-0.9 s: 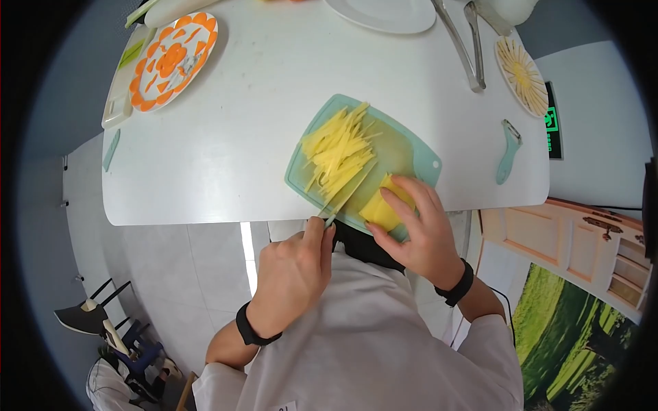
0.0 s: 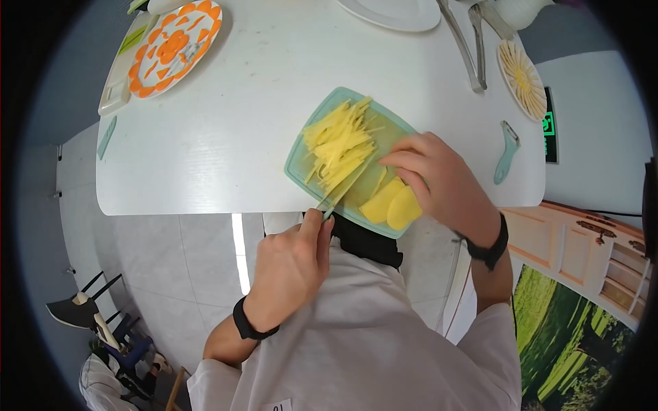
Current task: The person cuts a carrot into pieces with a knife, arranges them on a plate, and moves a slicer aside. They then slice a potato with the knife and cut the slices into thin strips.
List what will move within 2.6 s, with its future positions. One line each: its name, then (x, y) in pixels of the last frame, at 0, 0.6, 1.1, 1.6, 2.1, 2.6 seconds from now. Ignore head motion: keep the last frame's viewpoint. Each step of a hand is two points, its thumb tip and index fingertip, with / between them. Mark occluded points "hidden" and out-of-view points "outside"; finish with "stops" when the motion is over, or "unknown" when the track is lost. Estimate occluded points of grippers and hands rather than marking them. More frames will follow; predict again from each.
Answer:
stack of potato slices: (393, 204) (393, 204) (383, 207) (377, 207) (373, 209) (369, 207)
left hand: (324, 226)/(316, 229) (318, 225)/(313, 227) (341, 228)/(327, 237) (332, 227)/(324, 232) (329, 230)/(321, 235) (329, 233)/(318, 236)
right hand: (398, 179)/(391, 162) (386, 173)/(380, 165) (383, 203)/(374, 185) (377, 202)/(366, 181) stops

